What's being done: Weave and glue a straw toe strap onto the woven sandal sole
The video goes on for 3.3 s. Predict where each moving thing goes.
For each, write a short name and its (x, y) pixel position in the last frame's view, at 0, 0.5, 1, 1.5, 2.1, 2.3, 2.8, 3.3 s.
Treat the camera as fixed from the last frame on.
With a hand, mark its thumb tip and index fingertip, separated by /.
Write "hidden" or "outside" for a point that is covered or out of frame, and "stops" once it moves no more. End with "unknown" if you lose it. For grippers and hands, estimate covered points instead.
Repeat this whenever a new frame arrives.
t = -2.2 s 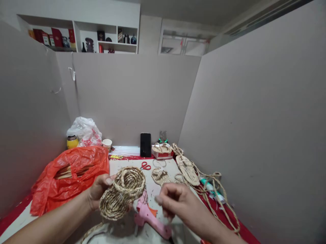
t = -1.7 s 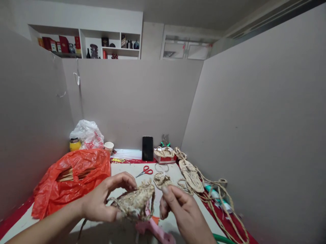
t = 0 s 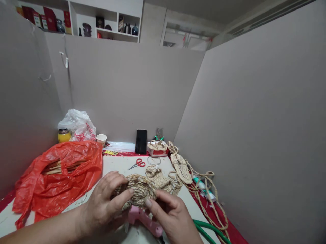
woven straw sandal with trailing braid: (138, 191) (129, 207) (128, 210) (122, 225) (116, 228) (116, 227) (127, 224) (130, 217)
left hand: (123, 204)/(132, 194) (123, 188)/(126, 187) (126, 205)/(129, 200) (126, 214)/(132, 210) (127, 199)/(129, 198) (128, 201)/(128, 199) (125, 213)/(134, 210) (127, 210)/(130, 211)
right hand: (144, 199)/(143, 207) (146, 210)/(147, 228) (147, 209)/(144, 195) (136, 211)/(126, 210) (136, 212)/(125, 201) (138, 210)/(125, 199) (133, 213)/(129, 211) (134, 207)/(131, 208)

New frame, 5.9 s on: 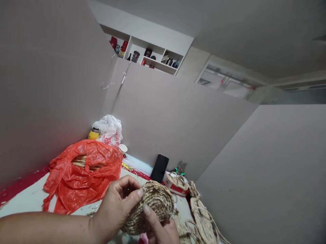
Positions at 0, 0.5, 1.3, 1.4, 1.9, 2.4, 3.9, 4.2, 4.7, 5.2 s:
woven straw sandal with trailing braid: (149, 208) (153, 214) (153, 220) (152, 220) (151, 225) (152, 240) outside outside outside outside
left hand: (146, 192)/(141, 193) (148, 200)/(144, 197) (149, 207)/(145, 205) (149, 207)/(144, 205) (144, 196)/(146, 184) (152, 211)/(151, 208) (148, 225)/(147, 224) (145, 214)/(152, 208) (144, 237)/(145, 235) (139, 243)/outside

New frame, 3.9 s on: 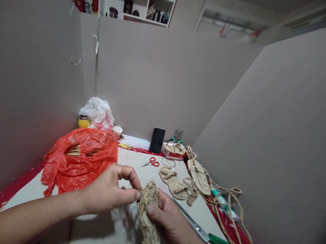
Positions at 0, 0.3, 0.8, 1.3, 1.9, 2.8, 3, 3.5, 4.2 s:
woven straw sandal with trailing braid: (149, 213) (150, 212) (139, 223) (139, 226) (142, 224) (142, 227) (143, 224) (142, 226) (146, 227)
left hand: (140, 196)/(139, 195) (137, 187)/(144, 180) (137, 207)/(140, 204) (134, 213)/(138, 215) (139, 213)/(143, 214) (137, 215)/(145, 221) (134, 222)/(149, 217) (138, 219)/(146, 216) (142, 224)/(146, 221)
right hand: (150, 207)/(137, 190) (149, 207)/(137, 196) (152, 201)/(148, 196) (152, 223)/(142, 214) (150, 223)/(146, 221) (146, 218)/(150, 220) (147, 214)/(150, 218) (148, 218)/(145, 217) (147, 210)/(151, 215)

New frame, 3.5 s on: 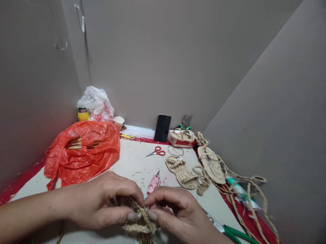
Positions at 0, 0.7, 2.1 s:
left hand: (134, 217)/(144, 212) (138, 223)/(145, 219) unknown
right hand: (147, 215)/(145, 213) (145, 207)/(151, 210) (198, 185)/(195, 188)

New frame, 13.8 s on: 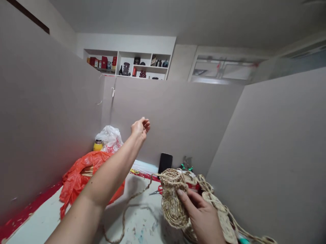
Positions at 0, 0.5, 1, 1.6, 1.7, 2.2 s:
woven straw sandal with trailing braid: (175, 198) (176, 198) (183, 203) (177, 198) (176, 199) (170, 202)
left hand: (146, 116)/(146, 117) (159, 156)/(159, 153) (176, 192)/(171, 195) (176, 194)/(170, 196) (177, 195)/(169, 196) (167, 196)/(160, 185)
right hand: (178, 191)/(177, 191) (180, 195)/(179, 197) (185, 207)/(184, 213) (183, 213)/(179, 212) (183, 214)/(178, 213) (178, 225)/(173, 217)

